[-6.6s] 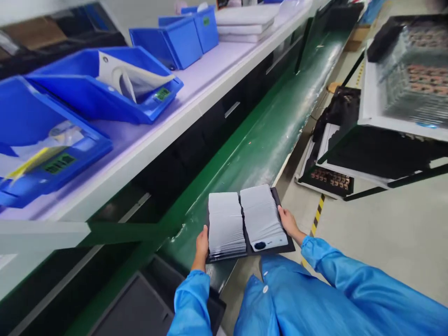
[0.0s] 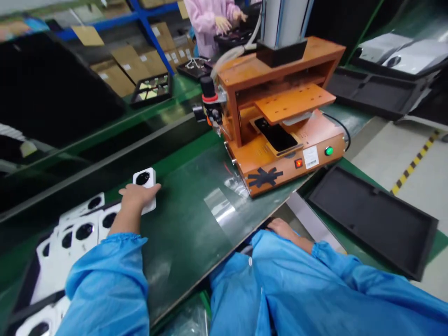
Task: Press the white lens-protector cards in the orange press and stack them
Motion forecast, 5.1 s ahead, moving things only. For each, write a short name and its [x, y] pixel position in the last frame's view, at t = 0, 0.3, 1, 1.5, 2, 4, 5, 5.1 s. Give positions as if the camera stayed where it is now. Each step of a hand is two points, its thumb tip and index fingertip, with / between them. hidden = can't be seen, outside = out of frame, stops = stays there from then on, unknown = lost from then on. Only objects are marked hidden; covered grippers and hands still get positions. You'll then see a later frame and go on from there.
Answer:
white card with black lens: [145, 187] [152, 211] [148, 214] stops
white card with black lens: hidden hidden [97, 201] [97, 201] [97, 201] [115, 188] [209, 219] [209, 216]
clear plastic film sheet: [223, 209] [223, 209] [220, 215] [223, 223] [220, 227] [225, 175] stops
left hand: [152, 184]/[139, 182] [168, 196]/[136, 198] [214, 221]/[211, 212] [204, 204]/[203, 203] [203, 204]/[201, 201] [125, 173]/[119, 173] [207, 229]/[192, 222] [217, 236]/[206, 225]
right hand: [266, 228]/[266, 230] [276, 230]/[273, 230] [239, 231]/[239, 233] [206, 197]/[201, 196] [208, 201]/[207, 202] [215, 213]/[212, 214] [208, 188]/[212, 191] [205, 191]/[208, 194]

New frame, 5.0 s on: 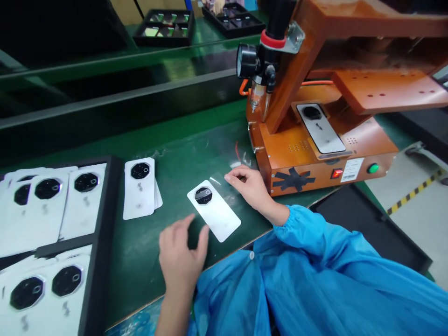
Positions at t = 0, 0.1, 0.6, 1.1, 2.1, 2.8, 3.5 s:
white card with black lens: [214, 211] [213, 207] [212, 206] [212, 206] [209, 205] [213, 202] [213, 203]
left hand: [209, 223]/[191, 210] [218, 233]/[208, 218] [222, 234]/[211, 217] [223, 234]/[211, 216] [195, 275]/[186, 272] [191, 271]/[181, 269] [193, 286]/[187, 279]
right hand: [223, 175]/[225, 179] [217, 178]/[220, 182] [199, 190]/[204, 194] [201, 187]/[206, 191] [215, 213]/[213, 207] [223, 219]/[221, 220] [223, 223]/[222, 224]

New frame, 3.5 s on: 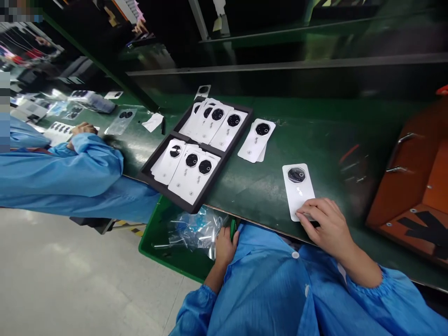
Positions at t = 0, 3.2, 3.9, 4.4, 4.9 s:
white card with black lens: hidden [411, 213] [378, 252] [358, 275] [352, 254]
white card with black lens: [300, 191] outside outside outside outside
left hand: [233, 232]/[231, 225] outside unknown
right hand: [300, 213]/[299, 213] outside outside outside outside

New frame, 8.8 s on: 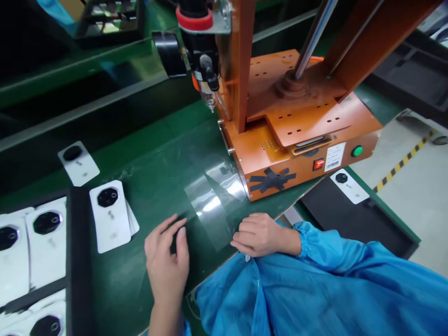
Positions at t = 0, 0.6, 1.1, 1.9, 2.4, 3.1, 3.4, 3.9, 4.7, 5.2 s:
white card with black lens: [78, 163] [78, 163] [78, 163] [78, 163] [107, 180] [140, 199] [191, 244] [183, 244] [186, 239] [182, 242]
clear plastic film sheet: [209, 210] [207, 209] [200, 205] [200, 211] [197, 200] stops
left hand: [191, 231]/[193, 219] [207, 232]/[207, 219] [211, 228]/[212, 223] [209, 230]/[216, 215] unknown
right hand: [232, 243]/[238, 240] [230, 231]/[232, 230] [215, 228]/[216, 224] [243, 254]/[238, 253] [240, 236]/[237, 239] [236, 236]/[237, 239] [194, 208]/[198, 213] [183, 217]/[182, 223] [184, 217]/[188, 221] [201, 270]/[191, 252]

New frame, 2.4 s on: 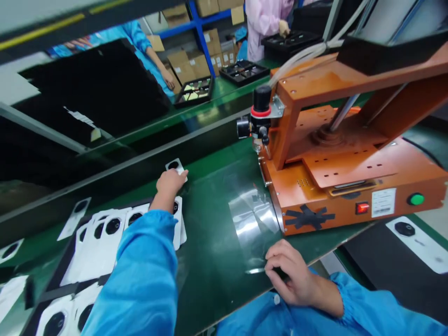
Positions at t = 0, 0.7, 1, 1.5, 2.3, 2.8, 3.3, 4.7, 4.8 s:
white card with black lens: [346, 187] [346, 187] [346, 187] [346, 187] [346, 187] [346, 187] [346, 187] [319, 279] [320, 275]
white card with black lens: [184, 199] [200, 216] [228, 265] [223, 263] [224, 259] [222, 261] [377, 276] [383, 177] [381, 178]
right hand: [272, 271]/[269, 273] [269, 268]/[270, 272] [233, 232]/[235, 237] [221, 238]/[220, 243] [221, 238]/[224, 243] [234, 296]/[226, 274] [421, 307]/[403, 296] [353, 187]/[338, 182] [353, 190]/[337, 183]

